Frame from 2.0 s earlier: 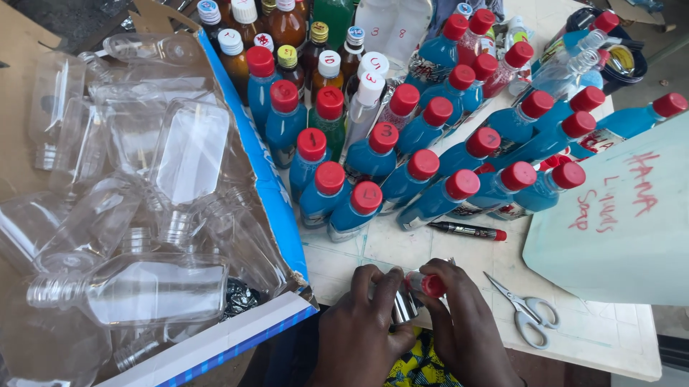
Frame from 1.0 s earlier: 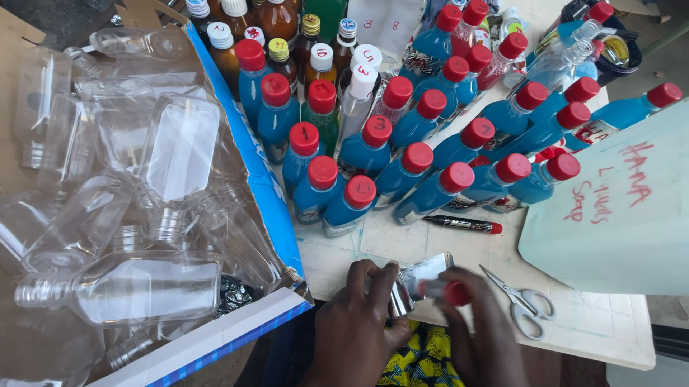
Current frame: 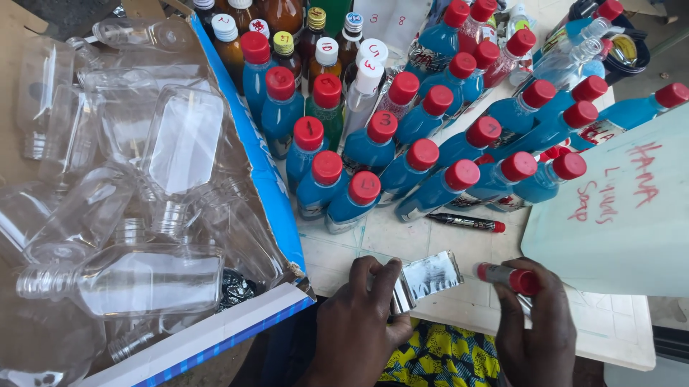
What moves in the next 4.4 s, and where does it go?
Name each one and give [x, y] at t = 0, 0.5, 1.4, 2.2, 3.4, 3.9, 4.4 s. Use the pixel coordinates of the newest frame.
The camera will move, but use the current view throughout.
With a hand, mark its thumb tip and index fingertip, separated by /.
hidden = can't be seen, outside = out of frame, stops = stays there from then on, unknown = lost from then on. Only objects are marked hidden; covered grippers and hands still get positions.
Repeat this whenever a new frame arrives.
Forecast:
red and white glue stick: [507, 277] [498, 261] [486, 242] [493, 243] stops
roll of shiny silver tape: [401, 295] [401, 293] [399, 293] [421, 286] [449, 257] [428, 255] [428, 255]
grey-handled scissors: [525, 304] [525, 304] hidden [541, 306] [552, 329] [509, 318] [491, 315]
left hand: [405, 319]/[397, 264] [406, 320]/[396, 264] [408, 319]/[395, 262] [391, 303]/[449, 281] [426, 303]/[434, 277] [427, 330]/[431, 339] [423, 343]/[426, 353]
right hand: [500, 288]/[512, 265] [495, 273]/[504, 250] [499, 271]/[505, 258] [544, 330]/[550, 312] [543, 358]/[550, 329] [508, 344]/[512, 306] [492, 350]/[503, 298]

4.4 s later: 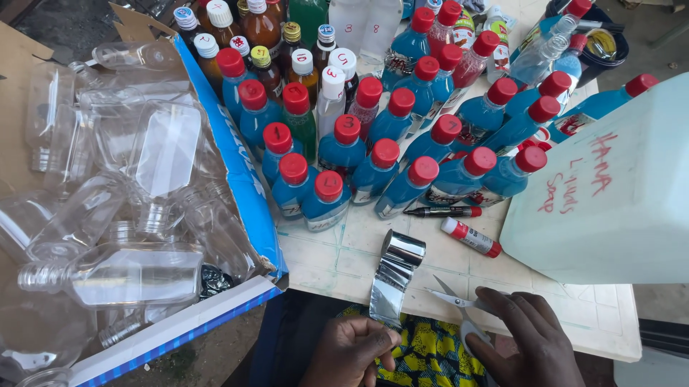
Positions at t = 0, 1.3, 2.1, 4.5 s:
roll of shiny silver tape: [404, 249] [403, 252] [401, 257] [530, 279]
grey-handled scissors: [462, 305] [432, 290] [456, 269] [464, 269]
left hand: [398, 334]/[402, 344] [396, 331]/[393, 347] [382, 336]/[361, 357] unknown
right hand: [468, 341]/[478, 290] [442, 318]/[444, 275] [475, 291]/[466, 278] [573, 207]/[575, 190]

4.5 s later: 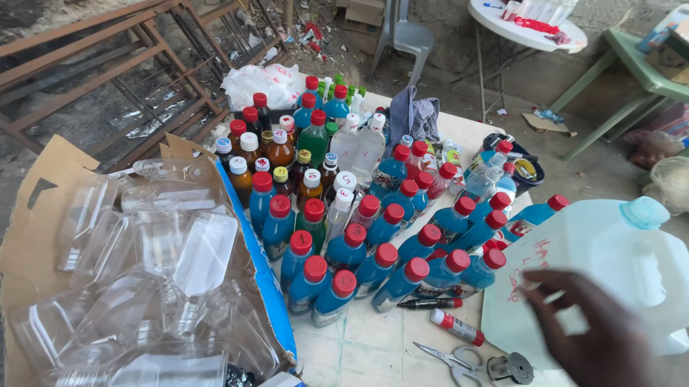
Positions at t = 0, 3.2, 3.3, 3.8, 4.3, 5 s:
uncapped clear bottle partly filled with blue liquid: hidden [584, 145] [570, 186] [387, 334] stops
right hand: [525, 292]/[524, 280] [621, 104]/[618, 115] [609, 139]/[621, 147] [387, 329]/[399, 325] [391, 350]/[406, 318] outside

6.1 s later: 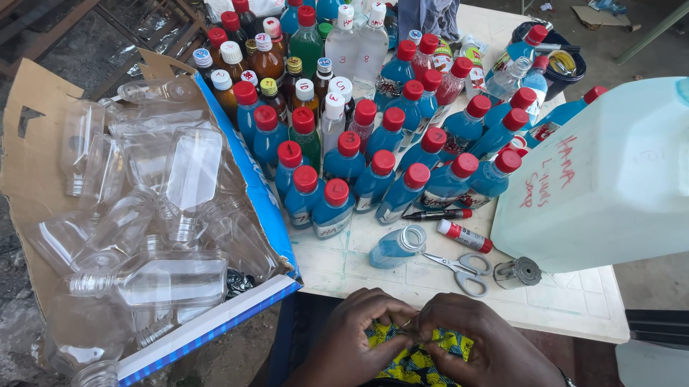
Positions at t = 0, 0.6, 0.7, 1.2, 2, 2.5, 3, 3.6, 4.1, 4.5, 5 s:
left hand: [416, 340]/[418, 314] [431, 366]/[427, 289] [433, 362]/[429, 297] [425, 351]/[420, 332] [382, 275]/[376, 273] [384, 277]/[368, 257] [384, 266]/[376, 262] [381, 264]/[377, 264] [378, 266]/[374, 266] [380, 272]/[375, 266] [401, 270]/[392, 242]
right hand: [425, 348]/[418, 341] [425, 355]/[401, 337] [426, 363]/[421, 355] [445, 346]/[445, 352] [413, 269]/[415, 256] [415, 265]/[423, 248] [415, 271]/[425, 239] [418, 269]/[422, 244] [416, 268]/[419, 244] [419, 264]/[416, 243] [425, 261]/[413, 245]

